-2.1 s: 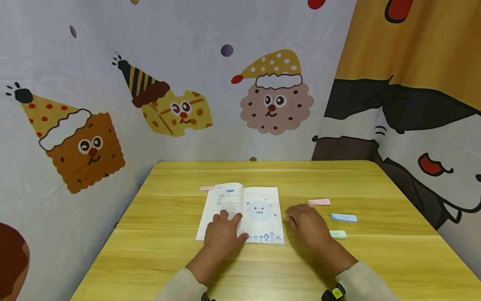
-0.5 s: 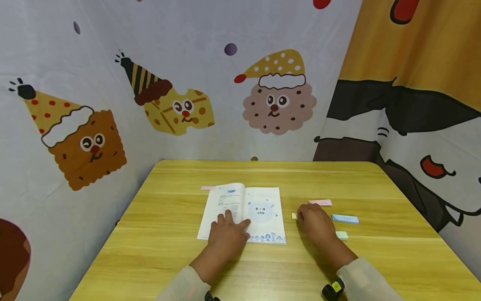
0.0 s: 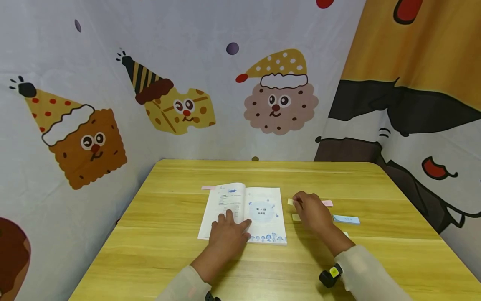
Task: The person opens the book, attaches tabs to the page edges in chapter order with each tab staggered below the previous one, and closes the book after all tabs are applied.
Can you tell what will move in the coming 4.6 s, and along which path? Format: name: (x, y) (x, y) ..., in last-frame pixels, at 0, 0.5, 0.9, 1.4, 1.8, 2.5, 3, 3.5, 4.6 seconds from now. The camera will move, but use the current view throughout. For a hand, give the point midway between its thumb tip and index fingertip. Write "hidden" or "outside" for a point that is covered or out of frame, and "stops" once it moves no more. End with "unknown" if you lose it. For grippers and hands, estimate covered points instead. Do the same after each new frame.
yellow sticky tab: (292, 201) (282, 196) (277, 196) (275, 197) (275, 196) (274, 196) (279, 196) (285, 196) (285, 196)
right hand: (295, 203) (282, 195) (280, 194) (279, 195) (279, 195) (277, 196) (274, 206) (290, 227) (284, 236)

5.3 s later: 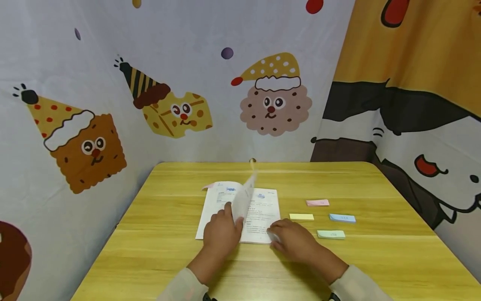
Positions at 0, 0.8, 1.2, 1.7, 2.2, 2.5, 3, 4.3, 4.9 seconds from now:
yellow sticky tab: (253, 166) (204, 186) stops
left hand: (236, 212) (247, 229) (247, 228) (230, 209) (241, 225) (248, 230) (232, 205) (232, 213) (246, 229)
right hand: (271, 239) (275, 235) (273, 220) (272, 240) (274, 234) (274, 222) (269, 239) (269, 240) (272, 236)

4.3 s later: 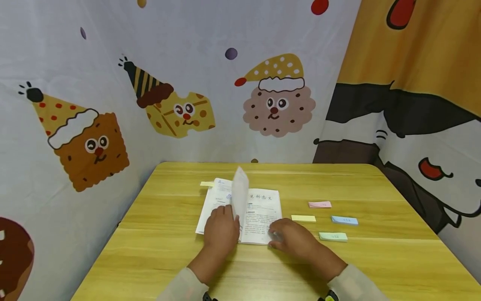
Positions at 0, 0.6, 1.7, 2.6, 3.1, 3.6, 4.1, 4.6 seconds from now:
left hand: (234, 213) (248, 230) (229, 209) (249, 233) (233, 208) (253, 232) (244, 215) (241, 221)
right hand: (271, 242) (275, 237) (275, 238) (275, 230) (277, 241) (282, 229) (274, 240) (279, 239)

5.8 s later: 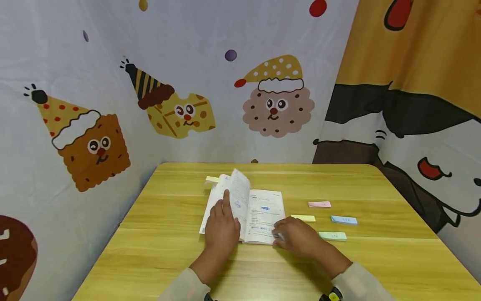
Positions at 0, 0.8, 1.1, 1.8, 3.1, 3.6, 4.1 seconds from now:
left hand: (234, 206) (253, 230) (242, 211) (250, 231) (242, 226) (250, 229) (233, 206)
right hand: (275, 240) (276, 230) (273, 240) (276, 235) (276, 239) (277, 227) (276, 237)

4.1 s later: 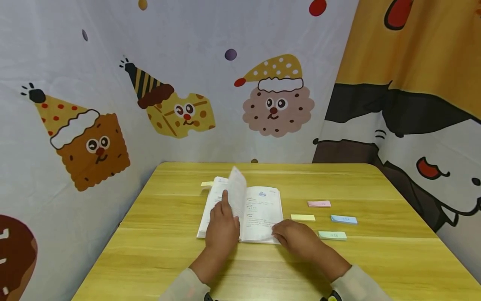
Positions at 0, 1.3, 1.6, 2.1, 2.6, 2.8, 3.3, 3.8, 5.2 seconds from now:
blue sticky tab: (344, 219) (344, 219) (344, 219) (344, 219) (344, 219) (344, 219) (344, 219) (344, 219) (328, 213)
left hand: (233, 206) (247, 228) (242, 213) (236, 218) (252, 231) stops
right hand: (276, 236) (278, 227) (277, 237) (280, 237) (281, 237) (284, 235) (327, 209) (337, 214) (333, 213)

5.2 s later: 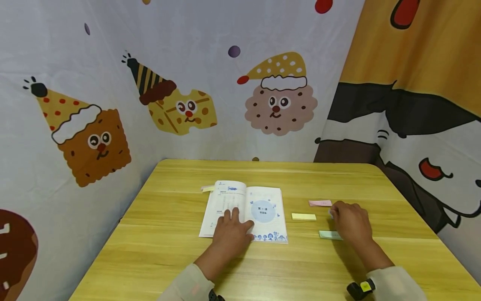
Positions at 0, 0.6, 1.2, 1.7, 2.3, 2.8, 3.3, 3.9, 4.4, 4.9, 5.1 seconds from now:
blue sticky tab: (331, 213) (303, 203) (283, 201) (278, 199) (278, 200) (278, 199) (277, 200) (276, 200) (276, 199) (280, 200) (283, 200)
right hand: (334, 213) (306, 204) (287, 201) (282, 200) (281, 199) (280, 199) (280, 199) (279, 199) (278, 201) (278, 207) (285, 215)

